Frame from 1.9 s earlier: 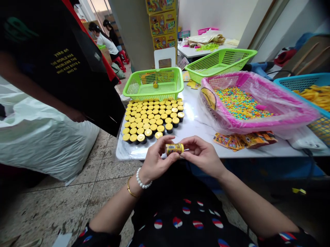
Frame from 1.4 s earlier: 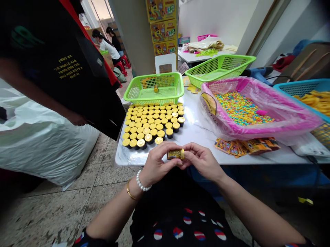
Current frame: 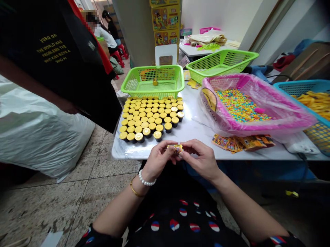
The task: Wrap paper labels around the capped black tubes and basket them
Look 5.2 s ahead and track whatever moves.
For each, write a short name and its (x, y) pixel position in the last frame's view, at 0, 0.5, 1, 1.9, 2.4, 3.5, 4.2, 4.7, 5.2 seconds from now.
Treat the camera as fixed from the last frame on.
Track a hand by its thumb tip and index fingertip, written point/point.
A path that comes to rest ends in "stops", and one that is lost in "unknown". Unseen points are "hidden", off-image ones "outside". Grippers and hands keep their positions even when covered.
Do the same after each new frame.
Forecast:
labeled tube with yellow cap: (175, 148) (178, 149) (187, 120) (172, 80) stops
small stack of orange labels: (226, 143) (226, 143) (225, 141) (223, 138) (224, 140) (225, 142) (217, 141) (217, 141) (212, 141)
left hand: (177, 147)/(179, 145) (175, 150)/(173, 147) (153, 151)/(156, 146) (156, 150)/(157, 146) (211, 149)/(211, 144) (208, 134)/(217, 130) (214, 154)/(212, 132) (209, 150)/(212, 132) (205, 153)/(202, 139)
right hand: (182, 152)/(180, 146) (180, 154)/(177, 145) (172, 113)/(171, 110) (220, 145)/(217, 139) (216, 155)/(211, 147) (231, 156)/(237, 142) (223, 150)/(226, 141) (223, 147)/(226, 139) (222, 151)/(223, 143)

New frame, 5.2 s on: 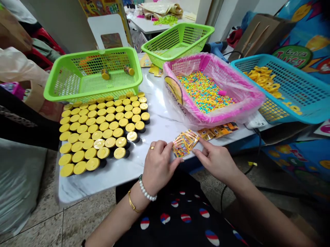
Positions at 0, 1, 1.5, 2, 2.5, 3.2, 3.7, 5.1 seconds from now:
black tube with yellow cap: (121, 154) (121, 154) (121, 154) (121, 154) (121, 154) (132, 158) (138, 171) (143, 179)
orange printed label sleeve: hidden hidden (184, 145) (162, 160) (152, 163) (131, 170) (137, 166) (146, 174)
small stack of orange labels: (185, 143) (179, 143) (174, 148) stops
left hand: (180, 159)/(175, 143) (178, 165)/(177, 161) (170, 164)/(168, 155) (141, 178)/(140, 175) (130, 192)/(130, 189) (100, 196)/(106, 198) (106, 189)/(115, 187) (137, 204)/(131, 182)
right hand: (196, 149)/(196, 139) (185, 153)/(191, 146) (181, 155)/(187, 154) (153, 172)/(160, 180) (133, 184)/(141, 191) (123, 164)/(129, 162) (126, 180)/(125, 171) (140, 195)/(130, 183)

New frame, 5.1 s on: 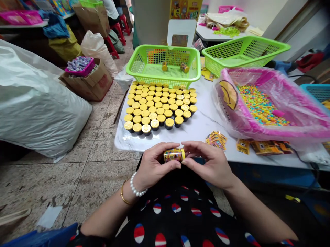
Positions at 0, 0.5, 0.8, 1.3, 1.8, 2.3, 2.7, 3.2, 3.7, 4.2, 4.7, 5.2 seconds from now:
black tube with yellow cap: (175, 156) (179, 159) (175, 157) (179, 132) (178, 67) stops
orange printed label sleeve: (173, 156) (177, 159) (173, 157) (178, 131) (177, 66) stops
orange printed label sleeve: hidden hidden hidden hidden hidden (222, 137) (208, 144) (175, 152) (173, 147) (178, 150) (174, 146) (162, 148)
left hand: (183, 165)/(180, 148) (184, 168)/(186, 153) (183, 162)/(180, 150) (173, 140)/(175, 134) (179, 152)/(179, 149) (202, 151)/(199, 147) (202, 151)/(197, 148) (171, 150)/(170, 151) (174, 154)/(172, 159) (174, 151)/(171, 148) (174, 152)/(173, 149) (161, 151)/(161, 151)
right hand: (185, 160)/(181, 147) (185, 154)/(184, 163) (188, 158)/(184, 150) (180, 129)/(178, 124) (204, 130)/(204, 131) (225, 136)/(225, 137) (207, 140)/(208, 141) (177, 150)/(180, 157) (174, 152)/(177, 159) (179, 148)/(182, 154) (176, 151)/(176, 155) (179, 123)/(181, 123)

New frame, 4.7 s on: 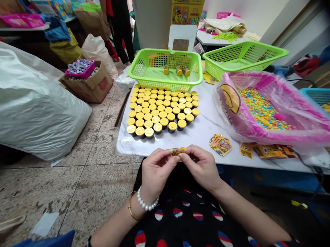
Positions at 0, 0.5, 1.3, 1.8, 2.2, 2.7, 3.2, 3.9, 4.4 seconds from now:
black tube with yellow cap: (181, 125) (181, 125) (192, 149) (188, 148) (187, 151) (182, 154) (187, 154) (187, 154) (184, 154)
orange printed label sleeve: (178, 151) (166, 152) (173, 153) (175, 151) (175, 150) (177, 153) (183, 153) stops
left hand: (178, 157)/(178, 154) (165, 156)/(165, 156) (173, 149)/(170, 151) (173, 148)/(170, 153) (173, 147)/(170, 152) (184, 160)/(181, 145) (191, 164)/(189, 149) stops
right hand: (180, 155)/(180, 159) (182, 127)/(184, 127) (200, 147)/(192, 143) (192, 149)/(190, 144) (189, 156)/(191, 145) (189, 161)/(189, 148) (195, 160)/(195, 150) (193, 161)/(193, 147) (192, 156)/(191, 152)

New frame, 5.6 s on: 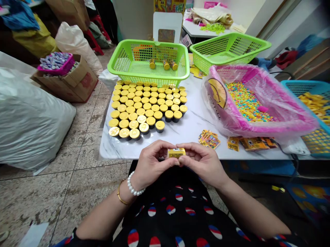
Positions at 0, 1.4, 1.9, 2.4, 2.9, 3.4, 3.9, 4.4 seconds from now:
black tube with yellow cap: (176, 154) (169, 150) (161, 68) stops
orange printed label sleeve: (175, 154) (168, 149) (162, 68) stops
orange printed label sleeve: hidden hidden hidden hidden (203, 130) (212, 133) (176, 155) (169, 152)
left hand: (181, 161)/(176, 150) (167, 148)/(168, 151) (164, 151)/(163, 149) (189, 155)/(186, 151) (188, 149)/(184, 145) (188, 147)/(184, 145) (174, 151)/(171, 158) (158, 154)/(163, 158)
right hand: (180, 159)/(177, 148) (170, 158)/(164, 147) (180, 80)/(181, 68) (208, 135)/(211, 132) (211, 129)/(210, 133) (213, 131)/(218, 117) (175, 151)/(176, 156) (170, 146)/(171, 155)

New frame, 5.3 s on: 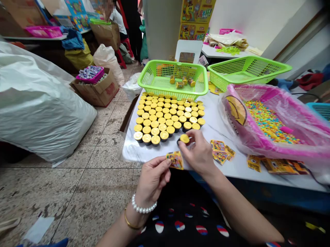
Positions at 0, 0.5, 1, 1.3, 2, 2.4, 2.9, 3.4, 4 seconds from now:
black tube with yellow cap: (184, 141) (193, 150) (196, 153) (188, 161) (190, 157) (191, 154) (198, 146) (209, 135) (203, 137)
orange printed label sleeve: (175, 161) (180, 152) (191, 153) (184, 161) (189, 156) (193, 152) (202, 146) (220, 141) (210, 145)
left hand: (172, 159)/(172, 161) (177, 151)/(174, 155) (185, 158)/(178, 145) (191, 165)/(188, 156) (199, 159)/(196, 153) (200, 157)/(196, 151) (217, 152)/(206, 143) (257, 152)/(228, 138) (236, 153)/(214, 139)
right hand: (183, 141)/(185, 136) (197, 152)/(194, 143) (198, 159)/(199, 146) (198, 165)/(195, 157) (199, 164)/(199, 156) (204, 162)/(205, 155) (214, 158)/(213, 145) (230, 153)/(233, 143) (225, 157)/(217, 145)

